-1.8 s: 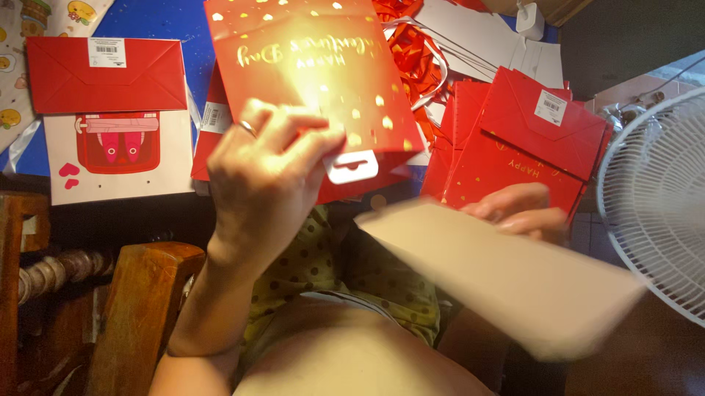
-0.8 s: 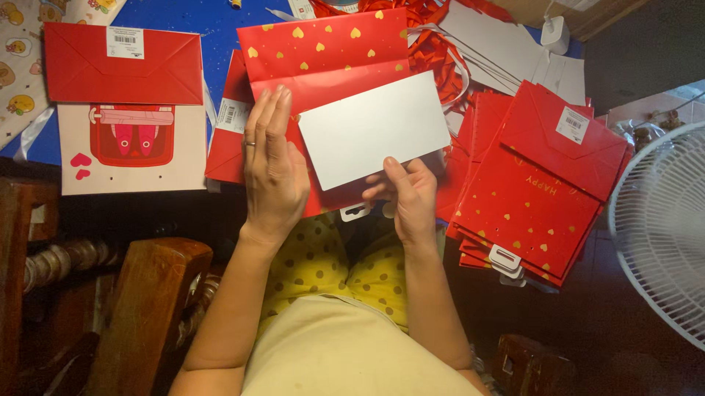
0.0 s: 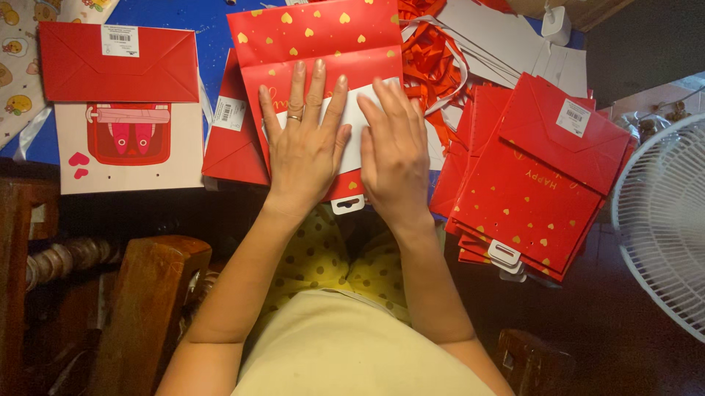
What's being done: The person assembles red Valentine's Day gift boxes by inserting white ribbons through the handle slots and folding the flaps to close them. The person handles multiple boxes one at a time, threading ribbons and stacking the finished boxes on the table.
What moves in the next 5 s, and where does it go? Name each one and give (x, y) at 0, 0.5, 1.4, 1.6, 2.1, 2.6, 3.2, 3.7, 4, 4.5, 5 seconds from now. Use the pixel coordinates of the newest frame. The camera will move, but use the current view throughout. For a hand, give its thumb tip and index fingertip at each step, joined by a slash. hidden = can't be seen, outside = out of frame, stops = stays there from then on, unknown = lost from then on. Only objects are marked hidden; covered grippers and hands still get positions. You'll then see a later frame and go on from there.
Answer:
red Valentine's gift bag with gold hearts: (323, 97) (326, 109) (330, 113) (335, 114) (337, 113) (248, 122) (333, 146) (389, 155) (494, 162) (520, 183) (528, 183)
white cardboard insert: (347, 130) (341, 156) (341, 154) (348, 157) (349, 161) (380, 119) (508, 33) hidden hidden hidden hidden
cream 'Packed with Love' gift bag: (229, 134) (229, 134) (229, 134) (229, 134) (229, 134) (229, 134) (229, 134) (229, 134) (229, 134) (229, 134) (312, 133)
left hand: (352, 127)/(342, 78) (345, 142)/(339, 108) (313, 127)/(274, 84) (320, 137)/(286, 96) (281, 110)/(264, 79) (192, 111)/(173, 73) (275, 126)/(270, 96) (334, 128)/(332, 99) (452, 159)/(450, 105) (485, 195)/(498, 152) (368, 153)/(356, 140)
right hand: (367, 133)/(365, 110) (351, 141)/(352, 104) (370, 136)/(402, 96) (376, 144)/(406, 108) (399, 144)/(415, 124) (436, 134)/(440, 121) (539, 39)/(569, 7) (462, 159)/(485, 123) (545, 196)/(582, 169) (534, 203)/(575, 185) (377, 179)/(386, 150)

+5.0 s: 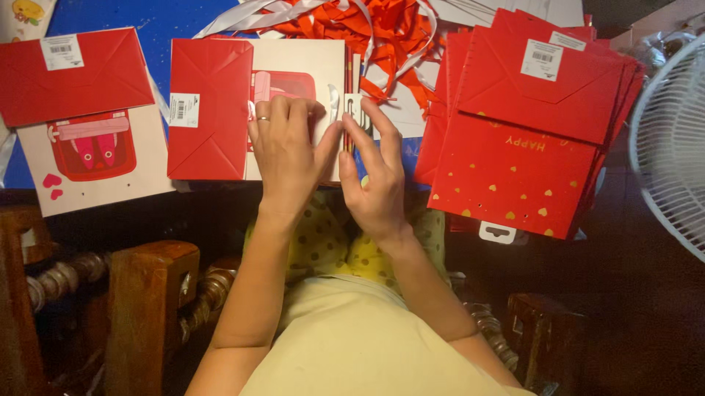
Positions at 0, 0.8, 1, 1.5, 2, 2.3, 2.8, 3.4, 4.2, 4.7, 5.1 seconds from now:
cream 'Packed with Love' gift bag: (259, 110) (243, 105) (244, 105) (248, 105) (238, 99) (241, 98) (236, 98) (237, 98) (235, 104) (232, 115) (251, 113)
white ribbon handle: (334, 103) (328, 109) (328, 114) (326, 125) (303, 118) (287, 115) (278, 119) (278, 119) (293, 121) (306, 77) (306, 63)
left hand: (338, 124)/(321, 111) (327, 126)/(320, 131) (317, 118)/(316, 124) (333, 159)/(314, 116) (320, 137)/(313, 137) (314, 142)/(314, 134) (313, 145)/(309, 138) (314, 147)/(309, 138) (307, 140)/(298, 147) (334, 101)/(319, 67) (321, 108)/(309, 82)
right hand: (347, 151)/(351, 117) (334, 144)/(342, 115) (333, 144)/(341, 119) (350, 136)/(356, 110) (344, 140)/(350, 115) (331, 152)/(328, 128) (326, 152)/(328, 136) (325, 148)/(331, 138) (338, 137)/(343, 132) (342, 133)/(348, 104) (344, 134)/(352, 107)

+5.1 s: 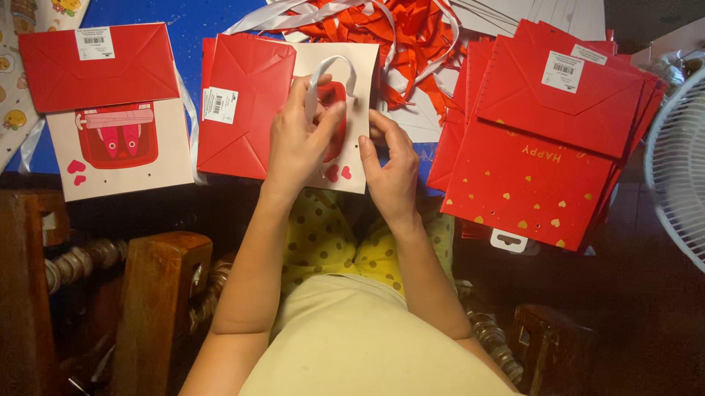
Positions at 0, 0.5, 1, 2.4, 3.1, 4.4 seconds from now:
white ribbon handle: (331, 66) (271, 97) (305, 100) (303, 105) (315, 100) hidden
left hand: (342, 111)/(331, 85) (296, 89)/(305, 90) (339, 109)/(340, 106) (338, 107)/(338, 108) (347, 108)/(344, 98) unknown
right hand: (362, 138)/(372, 111) (358, 141)/(361, 117) (362, 130)/(358, 115) (358, 104)/(356, 98) (358, 99)/(355, 95) (430, 56)/(434, 31)

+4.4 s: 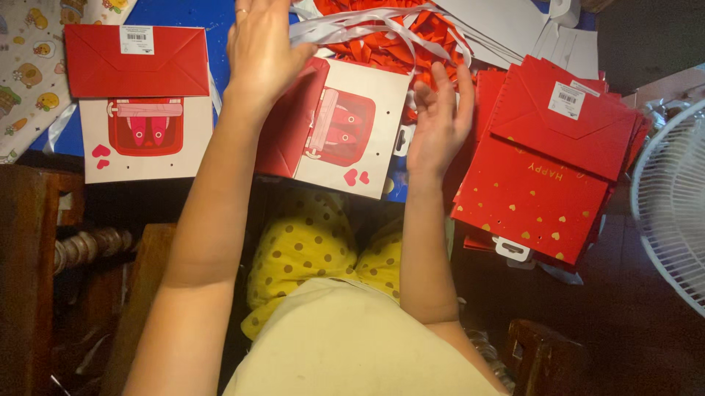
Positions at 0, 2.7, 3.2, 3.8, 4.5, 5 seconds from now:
cream 'Packed with Love' gift bag: (314, 121) (310, 108) (314, 110) (304, 105) (290, 55) (294, 80)
right hand: (449, 78)/(454, 57) outside (405, 122)/(408, 125) (350, 162)/(351, 150) (297, 112)/(291, 96) (289, 88)/(280, 65)

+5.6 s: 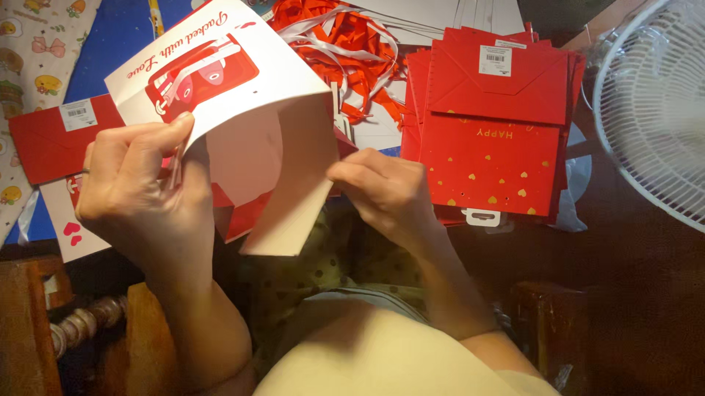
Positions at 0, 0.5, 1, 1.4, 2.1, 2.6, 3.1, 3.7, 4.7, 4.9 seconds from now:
cream 'Packed with Love' gift bag: (226, 99) (226, 109) (231, 108) (234, 117) (277, 154) (280, 161) (281, 160) (277, 156) (273, 114) (277, 116)
white cardboard insert: (295, 187) (392, 90) (389, 4) outside stops
left hand: (189, 150)/(186, 130) (296, 199)/(279, 160) (300, 171)/(290, 154) (203, 138)/(140, 109) (234, 129)/(177, 71) (238, 140)/(215, 119) (272, 164)/(246, 134) (205, 158)/(206, 144) (333, 151)/(327, 133) (344, 163)/(329, 143)
right hand: (343, 183)/(339, 174) (420, 133)/(418, 136) (404, 24)/(399, 27) (314, 93)/(307, 80) (313, 102)/(317, 53) (352, 106)/(335, 88) (294, 203)/(302, 144) (331, 213)/(298, 184) (367, 172)/(364, 147) (368, 165)/(367, 141)

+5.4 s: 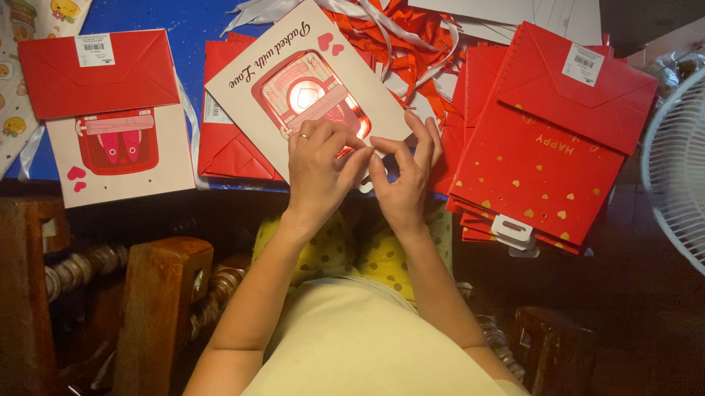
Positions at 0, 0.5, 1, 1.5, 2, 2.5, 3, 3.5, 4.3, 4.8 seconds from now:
white ribbon handle: (358, 156) (366, 158) (377, 159) (398, 171) (372, 147) (388, 148) (341, 126) (330, 127) (347, 129) (344, 131)
left hand: (368, 153)/(360, 149) (353, 146)/(355, 136) (367, 150)/(366, 145) (377, 157)/(375, 144) (357, 142)/(359, 138) (366, 150)/(363, 142) (342, 131)/(336, 130) (334, 126)/(334, 119) (347, 139)/(348, 131) (343, 136)/(341, 133)
right hand: (366, 157)/(374, 145) (367, 156)/(382, 135) (369, 160)/(380, 132) (376, 156)/(399, 120) (378, 156)/(420, 122) (396, 161)/(409, 146) (356, 155)/(372, 142) (351, 142)/(366, 130) (357, 144)/(368, 137) (364, 148)/(367, 144)

